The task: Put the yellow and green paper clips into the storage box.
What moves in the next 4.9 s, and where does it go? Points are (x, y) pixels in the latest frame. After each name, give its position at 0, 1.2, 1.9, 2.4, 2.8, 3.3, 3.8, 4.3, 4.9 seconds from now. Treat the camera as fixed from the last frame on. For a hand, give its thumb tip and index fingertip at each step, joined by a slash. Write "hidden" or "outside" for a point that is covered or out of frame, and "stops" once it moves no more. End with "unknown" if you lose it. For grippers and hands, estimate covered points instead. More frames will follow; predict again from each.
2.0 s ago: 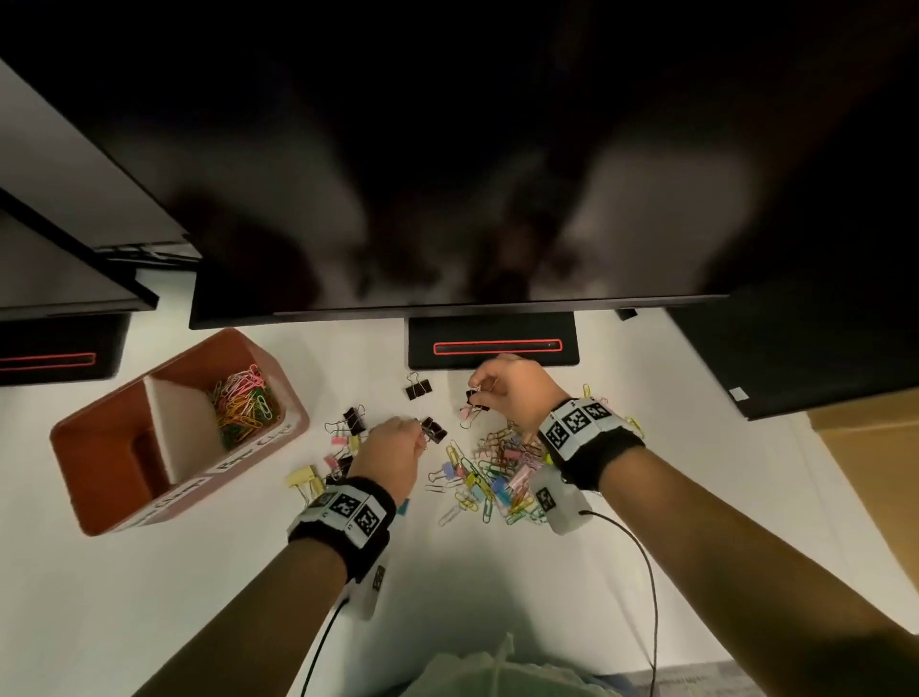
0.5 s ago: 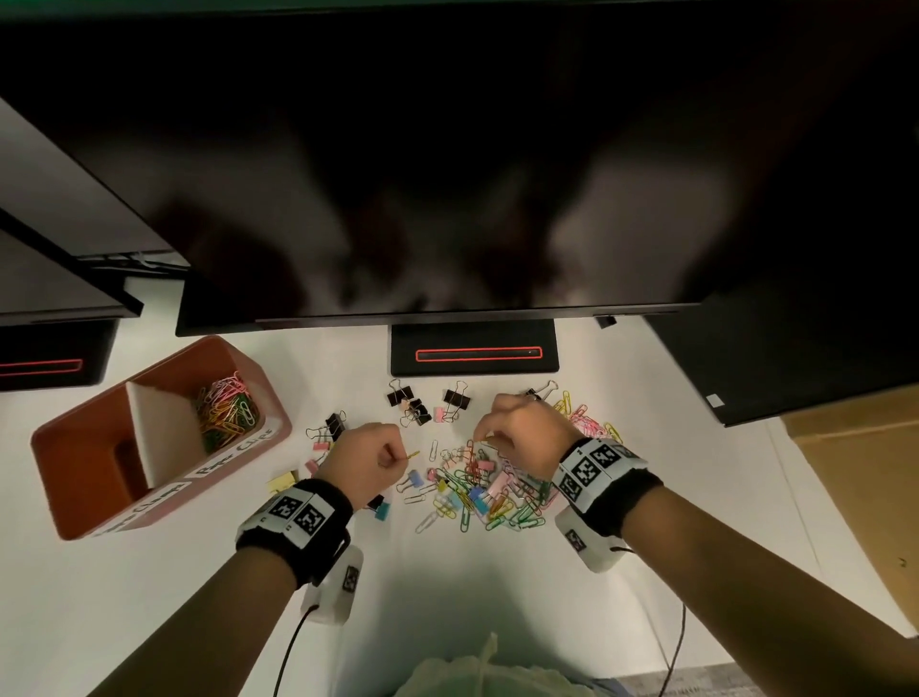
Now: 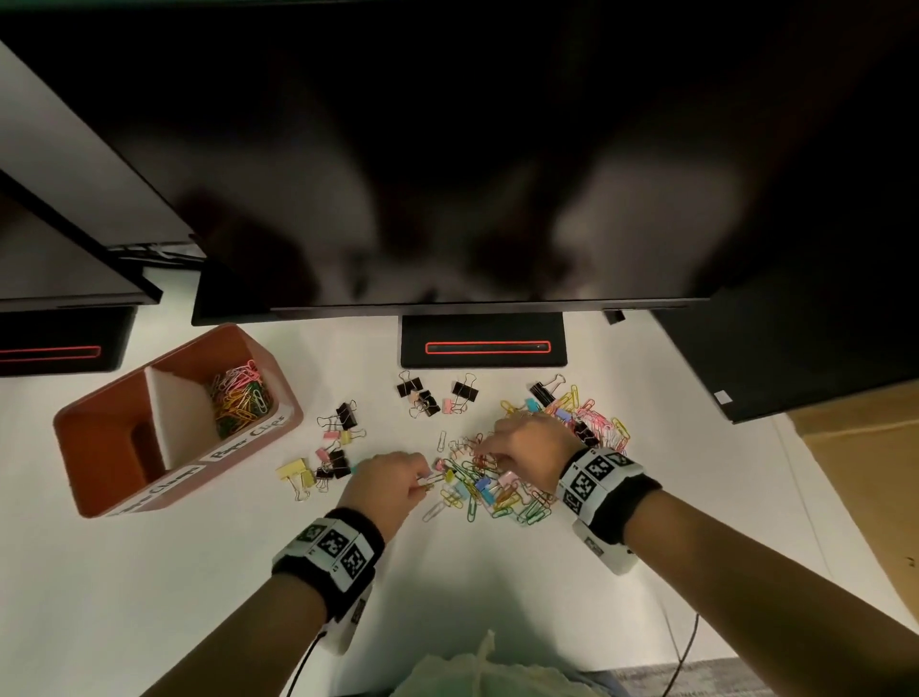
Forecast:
left hand: (424, 485)/(429, 473) (416, 465)/(419, 469) (439, 466)/(443, 461) (423, 486)/(425, 475) (440, 434)/(438, 421) (436, 432)/(436, 430) (236, 403)/(232, 399) (275, 421)/(282, 393) (442, 450)/(446, 429)
right hand: (498, 458)/(471, 446) (475, 461)/(473, 460) (484, 461)/(475, 463) (483, 436)/(479, 436) (485, 457)/(480, 461) (479, 447)/(473, 449) (330, 423)/(329, 420) (340, 392)/(331, 383) (471, 444)/(462, 444)

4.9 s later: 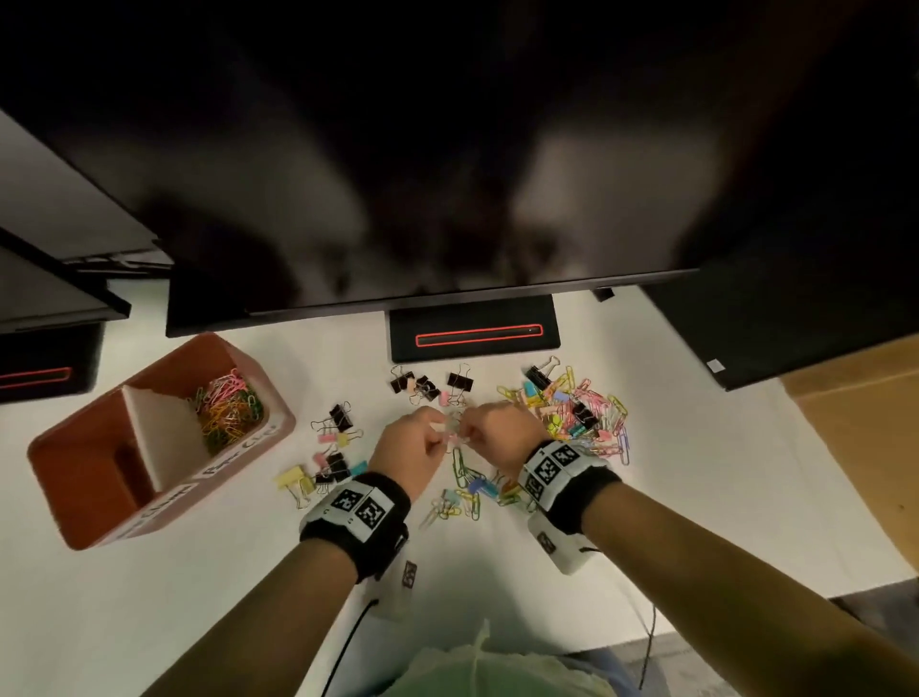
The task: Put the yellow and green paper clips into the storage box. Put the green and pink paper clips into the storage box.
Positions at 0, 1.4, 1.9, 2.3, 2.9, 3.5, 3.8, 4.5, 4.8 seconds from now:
yellow and green paper clips: hidden hidden (448, 507) (417, 506) (412, 516) (442, 511) (425, 520) (417, 519) (334, 466)
left hand: (443, 444)/(445, 422) (421, 506)/(424, 487) (430, 504)/(430, 502) (418, 512)/(413, 503) (408, 516)/(407, 518) (443, 509)/(439, 504) (422, 521)/(417, 520) (414, 521)/(414, 515) (338, 474)/(341, 468)
right hand: (472, 435)/(463, 436) (486, 445)/(474, 449) (487, 518)/(480, 523) (466, 505)/(468, 506) (459, 492)/(455, 489) (469, 489)/(465, 490) (459, 496)/(441, 493) (465, 484)/(452, 486) (438, 480)/(429, 484)

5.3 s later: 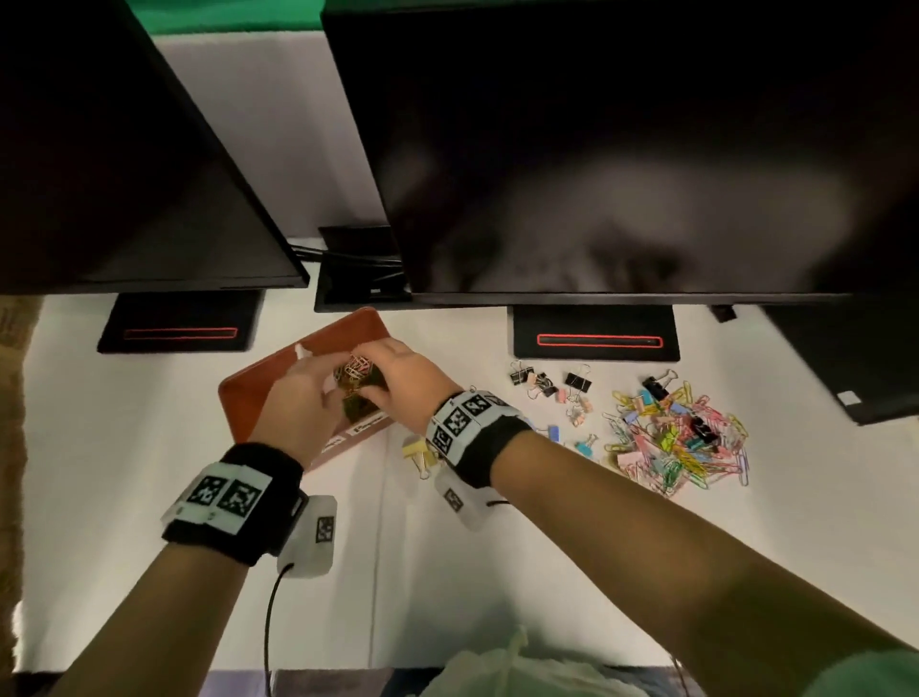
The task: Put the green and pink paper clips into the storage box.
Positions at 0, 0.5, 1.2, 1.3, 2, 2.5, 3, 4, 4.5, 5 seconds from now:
green and pink paper clips: hidden hidden (651, 481) (651, 481) (651, 481) (633, 463) (625, 456) (357, 359) hidden hidden
left hand: (338, 388)/(348, 356) (582, 460)/(594, 435) (604, 440)/(610, 415) (623, 473)/(625, 431) (626, 493)/(620, 437) (614, 457)/(616, 447) (605, 454)/(608, 447) (344, 350)/(338, 343) (467, 409)/(476, 393) (566, 451)/(565, 447)
right hand: (367, 389)/(356, 354) (644, 469)/(623, 439) (717, 397)/(715, 378) (713, 404)/(714, 380) (682, 509)/(658, 451) (644, 467)/(639, 460) (639, 460)/(629, 455) (378, 364)/(371, 359) (565, 422)/(542, 410) (603, 447)/(594, 450)

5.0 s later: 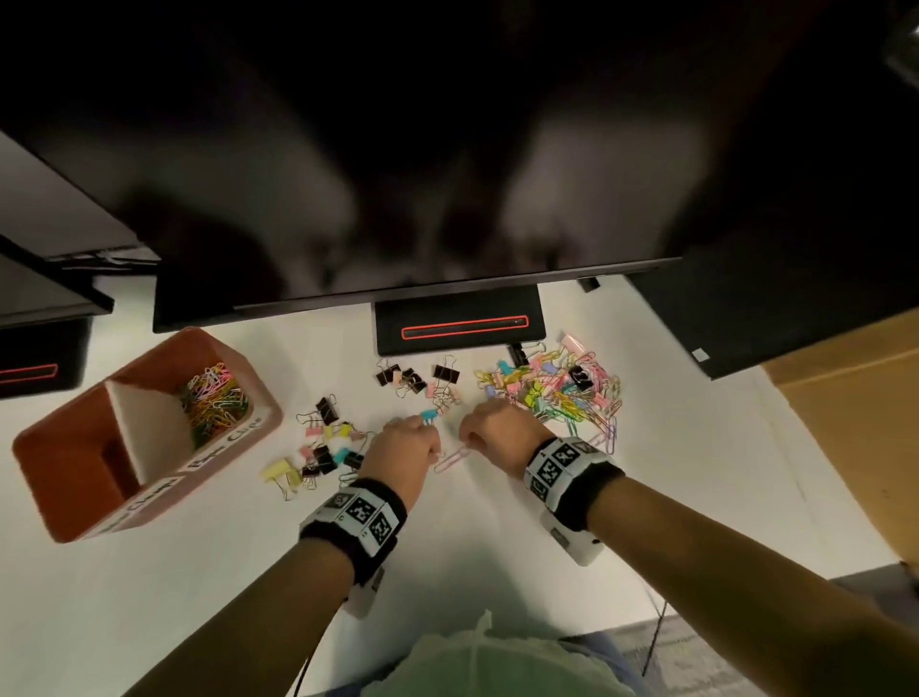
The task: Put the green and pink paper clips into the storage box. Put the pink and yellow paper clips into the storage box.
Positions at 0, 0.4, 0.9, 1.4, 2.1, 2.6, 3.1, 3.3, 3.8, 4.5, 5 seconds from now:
bunch of pink paper clips: (452, 460) (452, 460) (465, 461) (515, 415) (503, 426) (457, 420) (155, 421) (104, 399) hidden hidden hidden
pink paper clips: hidden hidden hidden (529, 427) (529, 432) (516, 438) (228, 398) (92, 366) hidden hidden hidden
left hand: (435, 448)/(436, 443) (444, 447)/(444, 438) (456, 459)/(454, 459) (511, 418)/(515, 388) (495, 423)/(491, 419) (443, 433)/(444, 430) (148, 443)/(150, 441) (103, 415)/(108, 421) (255, 411)/(260, 387) (526, 411)/(542, 379) (477, 406)/(478, 385)
right hand: (471, 439)/(466, 442) (541, 430)/(530, 427) (533, 463)/(527, 459) (542, 436)/(516, 408) (540, 438)/(535, 430) (521, 438)/(515, 435) (242, 398)/(237, 393) (111, 370)/(108, 367) (315, 394)/(310, 387) (548, 400)/(531, 371) (532, 420)/(513, 386)

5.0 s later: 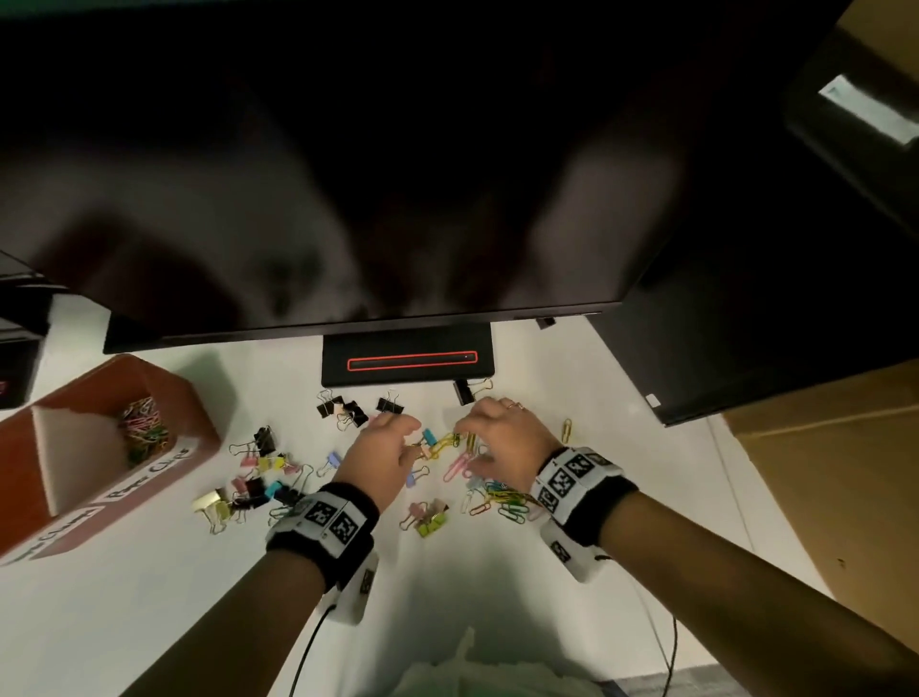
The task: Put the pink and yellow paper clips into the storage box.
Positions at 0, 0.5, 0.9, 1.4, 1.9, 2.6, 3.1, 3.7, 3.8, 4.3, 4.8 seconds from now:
pink and yellow paper clips: hidden (415, 454) (434, 450) (463, 459) (475, 465) (490, 472) (479, 456) (315, 469) (258, 458) (92, 437) hidden
yellow and pink paper clips: hidden (447, 455) (531, 417) (569, 435) (556, 439) (527, 458) (537, 426) (402, 424) (328, 424) (95, 424) hidden
left hand: (415, 445)/(419, 422) (391, 449)/(399, 431) (432, 457)/(443, 432) (453, 461)/(459, 455) (475, 454)/(473, 451) (489, 476)/(493, 456) (470, 453)/(471, 450) (314, 471)/(316, 469) (258, 464)/(257, 462) (102, 448)/(109, 412) (418, 436)/(427, 412)
right hand: (469, 462)/(454, 425) (455, 446)/(456, 443) (540, 418)/(539, 414) (579, 443)/(552, 409) (565, 438)/(563, 436) (537, 462)/(533, 456) (539, 433)/(540, 429) (398, 433)/(392, 428) (333, 436)/(328, 428) (104, 434)/(112, 408) (503, 413)/(498, 399)

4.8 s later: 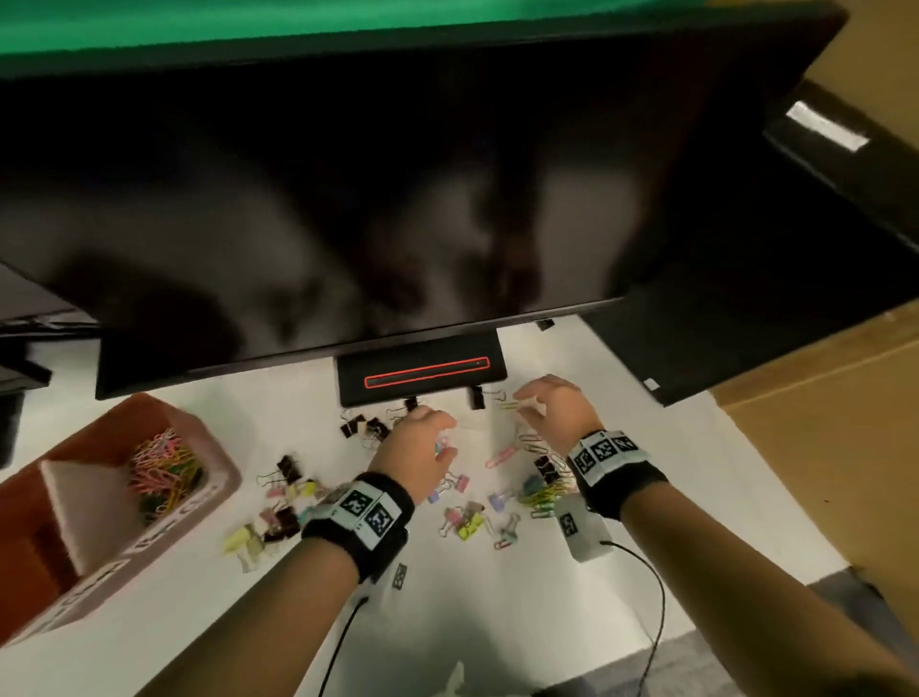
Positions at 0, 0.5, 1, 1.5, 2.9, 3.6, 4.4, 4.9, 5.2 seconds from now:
pink and white paper clips: hidden hidden hidden (444, 436) (422, 458) (390, 464) (347, 470) (176, 487) (127, 463)
yellow and pink paper clips: hidden (512, 399) (509, 414) (498, 462) (535, 439) (516, 444) (493, 450) (446, 443) (149, 452)
left hand: (451, 442)/(455, 418) (463, 406)/(466, 408) (451, 451)/(453, 452) (443, 437)/(447, 431) (427, 465)/(431, 450) (436, 455)/(442, 447) (356, 469)/(357, 463) (177, 484)/(167, 475) (131, 480)/(115, 459)
right hand: (523, 411)/(515, 400) (521, 400)/(509, 395) (521, 407)/(516, 410) (508, 453)/(495, 456) (539, 448)/(529, 446) (533, 447)/(517, 447) (513, 457)/(502, 454) (444, 448)/(441, 448) (162, 453)/(158, 450)

